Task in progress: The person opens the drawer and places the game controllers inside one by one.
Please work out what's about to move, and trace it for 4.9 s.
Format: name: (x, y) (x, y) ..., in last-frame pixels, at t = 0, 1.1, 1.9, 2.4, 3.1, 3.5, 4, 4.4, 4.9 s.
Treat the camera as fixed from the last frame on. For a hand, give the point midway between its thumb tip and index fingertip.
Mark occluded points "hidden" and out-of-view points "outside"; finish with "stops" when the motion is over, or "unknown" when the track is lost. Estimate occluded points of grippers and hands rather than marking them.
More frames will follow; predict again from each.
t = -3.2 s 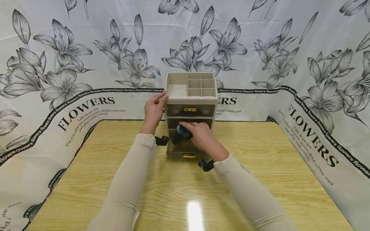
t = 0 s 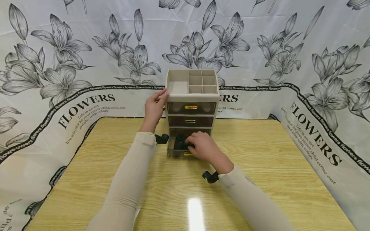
black game controller: (187, 141) (191, 140) (191, 140) (191, 138) (191, 134) (191, 132) (190, 131) hidden hidden
translucent brown drawer with gold handle: (189, 153) (189, 153) (189, 152) (190, 148) (190, 142) (190, 139) (189, 136) (189, 134) (189, 133)
right hand: (193, 145) (194, 152) (193, 151) (193, 146) (195, 141) (195, 140) (194, 137) (193, 135) (194, 132)

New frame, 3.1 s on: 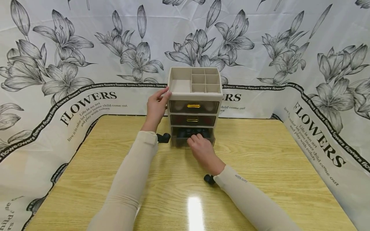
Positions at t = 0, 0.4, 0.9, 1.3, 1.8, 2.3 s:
translucent brown drawer with gold handle: (192, 141) (192, 138) (192, 135) (191, 133) stops
right hand: (197, 141) (197, 139) (197, 136) (196, 134) (196, 132) (196, 131)

